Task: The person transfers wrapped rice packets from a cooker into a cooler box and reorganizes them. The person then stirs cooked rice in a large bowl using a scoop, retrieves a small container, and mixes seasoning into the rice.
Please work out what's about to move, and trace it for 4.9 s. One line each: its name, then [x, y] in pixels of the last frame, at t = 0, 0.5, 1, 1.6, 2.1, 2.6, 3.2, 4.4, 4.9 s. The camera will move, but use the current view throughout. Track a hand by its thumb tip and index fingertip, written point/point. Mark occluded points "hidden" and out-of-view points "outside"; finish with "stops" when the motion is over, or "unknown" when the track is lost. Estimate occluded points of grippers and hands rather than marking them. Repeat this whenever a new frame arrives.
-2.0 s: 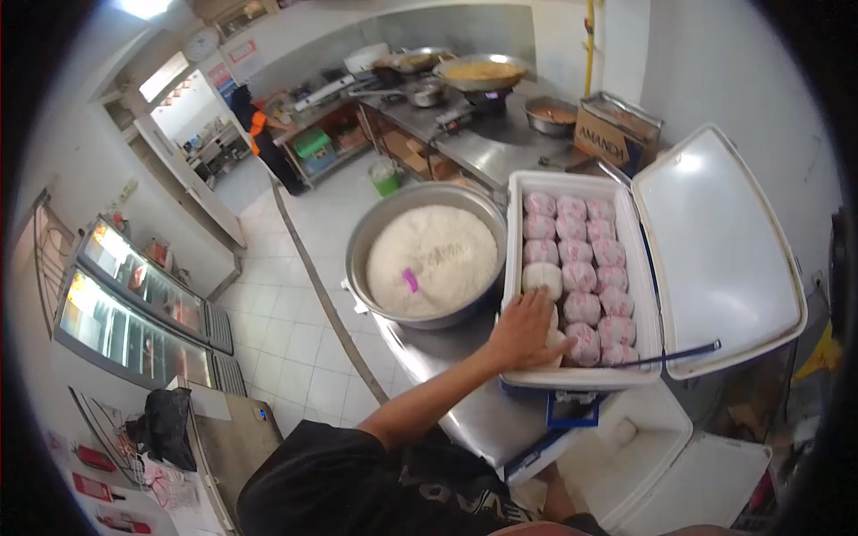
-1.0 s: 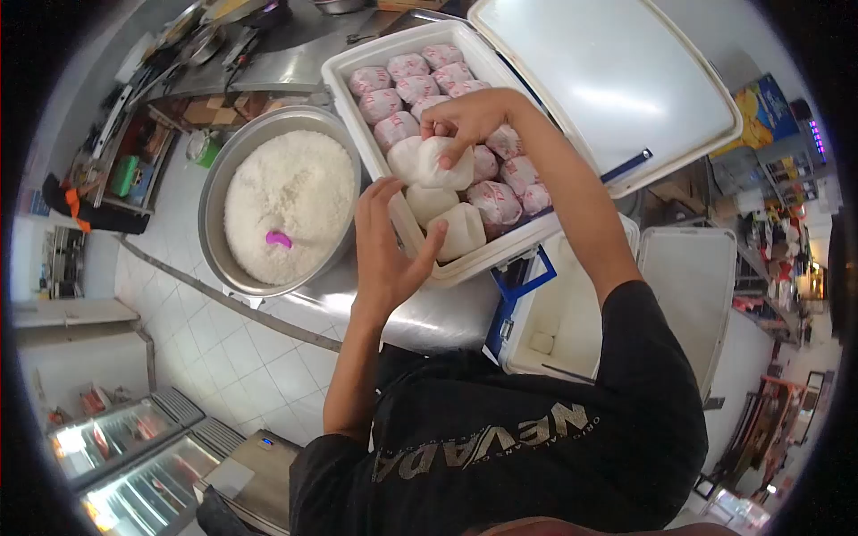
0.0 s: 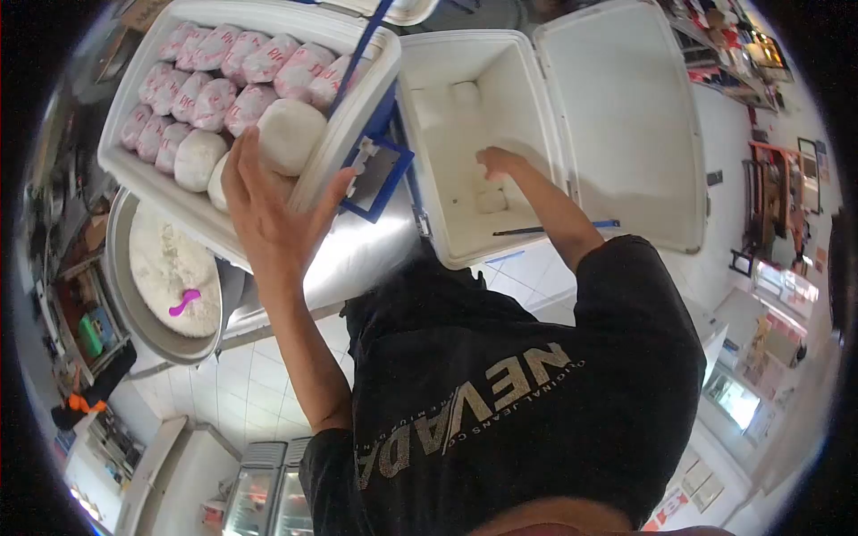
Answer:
white wrapped rice packet: [487, 182] [489, 167] [491, 149] [226, 115] [242, 125] stops
white wrapped rice packet: [492, 201] [492, 201] [492, 201] [492, 201] [492, 201] hidden hidden [205, 110] [208, 107]
left hand: [346, 174]/[257, 127] [314, 184]/[219, 155] [289, 178]/[218, 157] [292, 192]/[226, 163] [284, 170]/[227, 146] [295, 169]/[254, 134] [288, 186]/[228, 156] [306, 197]/[228, 151] [322, 175]/[250, 126]
right hand: [486, 176]/[476, 158] [495, 190]/[476, 167] [500, 157]/[492, 140] [236, 117]/[200, 108] [311, 97]/[309, 77] [495, 207]/[482, 185] [500, 198]/[491, 183] [188, 107]/[166, 98] [472, 106]/[480, 108]

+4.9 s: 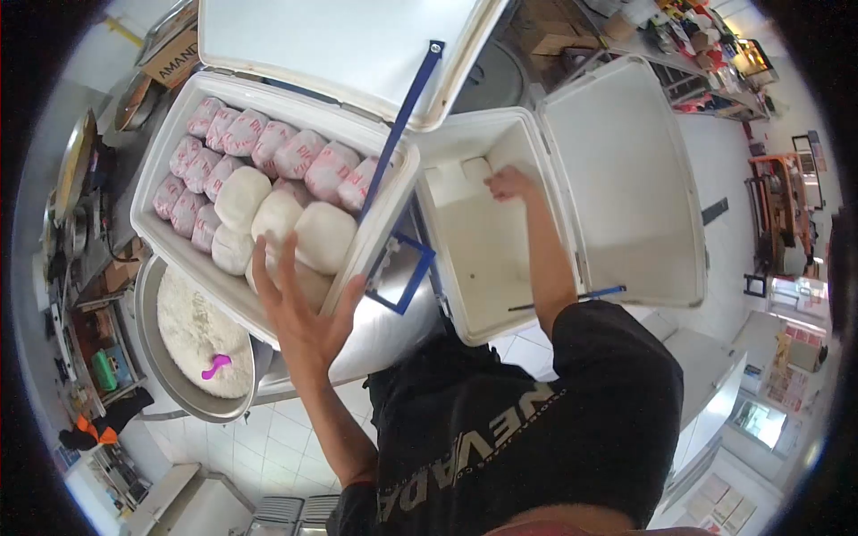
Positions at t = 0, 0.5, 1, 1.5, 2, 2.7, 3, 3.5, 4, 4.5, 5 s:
white wrapped rice packet: [476, 170] [472, 169] [538, 160] [166, 245] [201, 233] stops
white wrapped rice packet: hidden hidden hidden hidden hidden hidden hidden [535, 163] [196, 177] [208, 180] [208, 180]
large blue cooler box with white trim: [272, 201] [272, 201] [272, 201] [272, 201] [272, 201] [272, 201] [272, 201] [272, 201] [272, 201] [246, 198] [188, 317]
left hand: [357, 280]/[292, 235] [362, 271]/[295, 224] [350, 277]/[280, 232] [340, 297]/[265, 257] [341, 300]/[267, 258] [362, 277]/[295, 229] [351, 277]/[281, 231] [334, 288]/[269, 247] [332, 300]/[262, 263] [316, 301]/[255, 271] [231, 380]/[219, 351]
right hand: [484, 186]/[491, 187] [479, 156]/[477, 166] [528, 148]/[528, 157] [166, 254]/[146, 217] [158, 245]/[151, 232] [431, 177]/[428, 179] [425, 172]/[423, 174] [519, 169]/[536, 166] [204, 165]/[185, 157] unknown

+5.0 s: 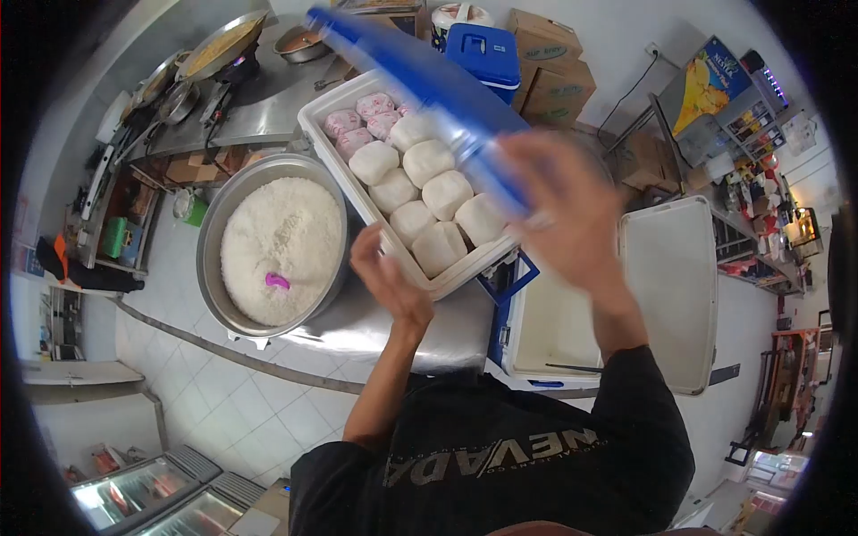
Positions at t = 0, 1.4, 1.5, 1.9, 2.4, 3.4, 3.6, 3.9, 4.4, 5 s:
large blue cooler box with white trim: [416, 181] [387, 112] [380, 107] [372, 93] [379, 97] [360, 93] stops
left hand: [392, 253]/[379, 233] [404, 165]/[390, 147] [400, 152]/[383, 135] [289, 26]/[276, 34] [284, 46]/[276, 60] [257, 65]/[251, 79] [258, 66]/[253, 77] [237, 150]/[237, 139] [383, 462]/[375, 464] [391, 418]/[388, 422]
right hand: [506, 205]/[501, 152] [438, 146]/[482, 130] [428, 129]/[472, 114] [409, 105]/[455, 97] [407, 104]/[447, 95] [394, 83]/[422, 74] [398, 84]/[408, 70] [397, 84]/[401, 80] [389, 286]/[394, 295] [520, 419]/[527, 418]

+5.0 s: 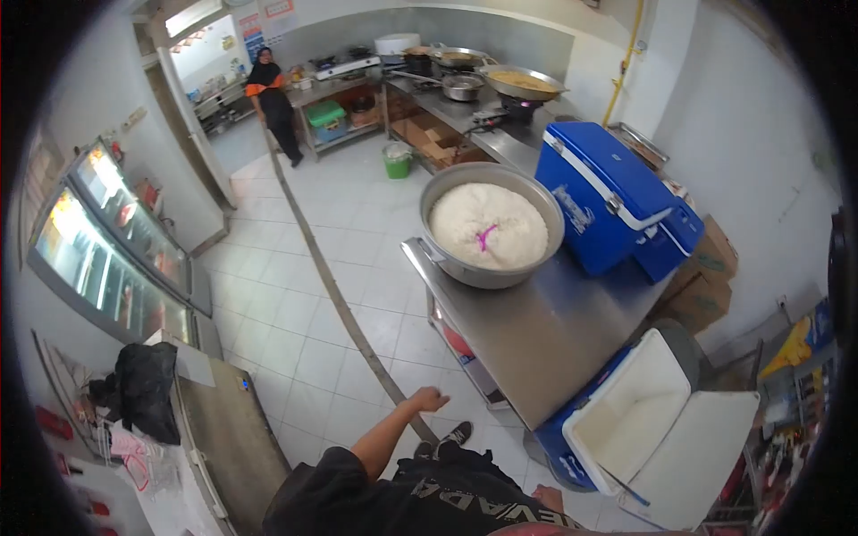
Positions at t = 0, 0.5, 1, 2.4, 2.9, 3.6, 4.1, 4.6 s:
left hand: [447, 399]/[436, 404] [557, 457]/[549, 454] [585, 448]/[559, 444] [602, 458]/[571, 455] [601, 456]/[574, 456] [594, 449]/[567, 446] [594, 451]/[567, 446] [589, 452]/[560, 449]
right hand: [530, 486]/[533, 493] outside/[565, 535] [713, 513]/[701, 496] [729, 466]/[728, 462] [734, 460]/[744, 437] [734, 459]/[744, 434] [730, 469]/[737, 451] [728, 469]/[728, 458]

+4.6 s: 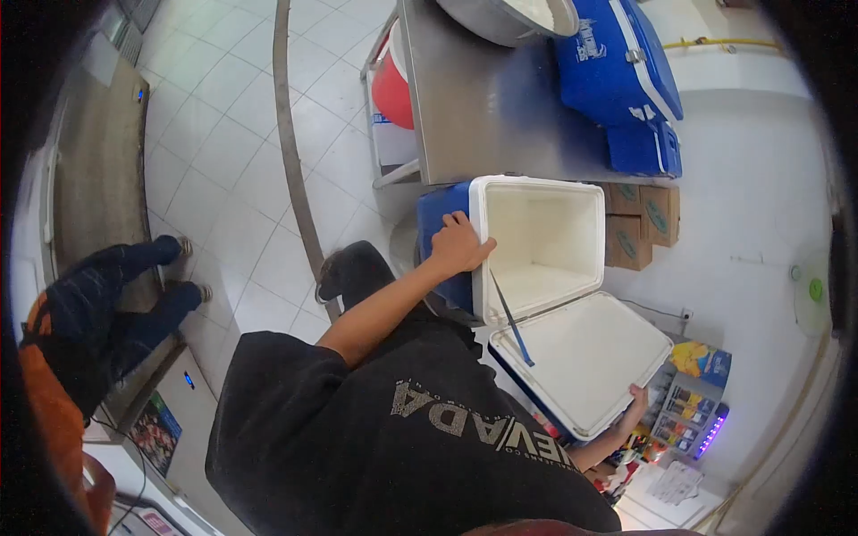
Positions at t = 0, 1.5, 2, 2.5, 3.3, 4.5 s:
blue cooler box with white interior: [523, 248] [516, 252] [531, 243] [555, 232] stops
left hand: [490, 242]/[454, 221] [417, 237]/[416, 262] [360, 240]/[343, 250] [468, 163]/[469, 150] [526, 172]/[544, 166] [301, 44]/[293, 56]
right hand: [636, 387]/[635, 375] [636, 385]/[623, 385] [616, 419]/[608, 401] [410, 402]/[403, 403] [409, 326]/[402, 322] [465, 78]/[458, 84]

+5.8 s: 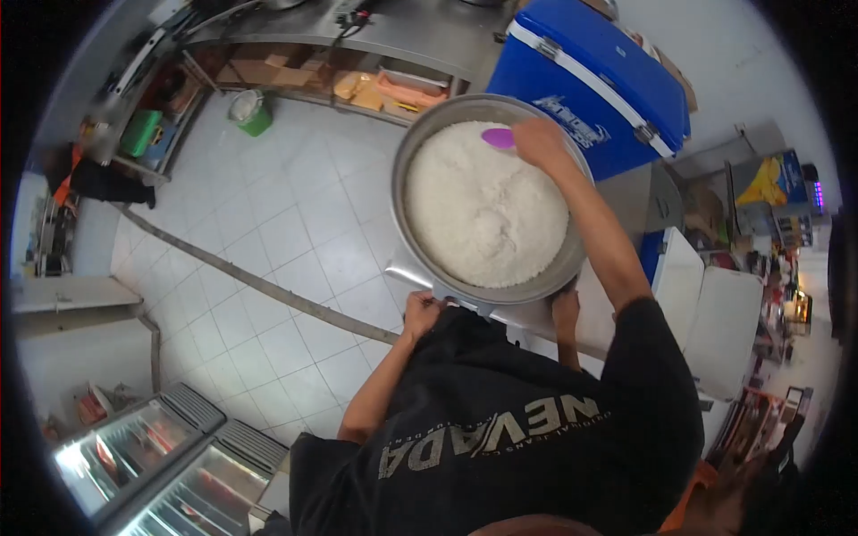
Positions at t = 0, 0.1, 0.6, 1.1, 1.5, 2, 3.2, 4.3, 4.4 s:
purple plastic rice scoop: [500, 138] [493, 142] [445, 110] outside outside outside [428, 38] [501, 142] [498, 146]
left hand: [445, 302]/[448, 301] [443, 302]/[445, 301] [329, 366]/[328, 373] [227, 279]/[231, 283] [240, 242]/[247, 245] [247, 144]/[249, 152] [233, 250]/[236, 258] [443, 307]/[446, 306] [440, 306]/[446, 305]
right hand: [520, 138]/[525, 139] [513, 135]/[516, 134] [465, 110]/[474, 113] outside outside outside [426, 37]/[416, 39] [516, 141]/[516, 142] [512, 147]/[513, 148]

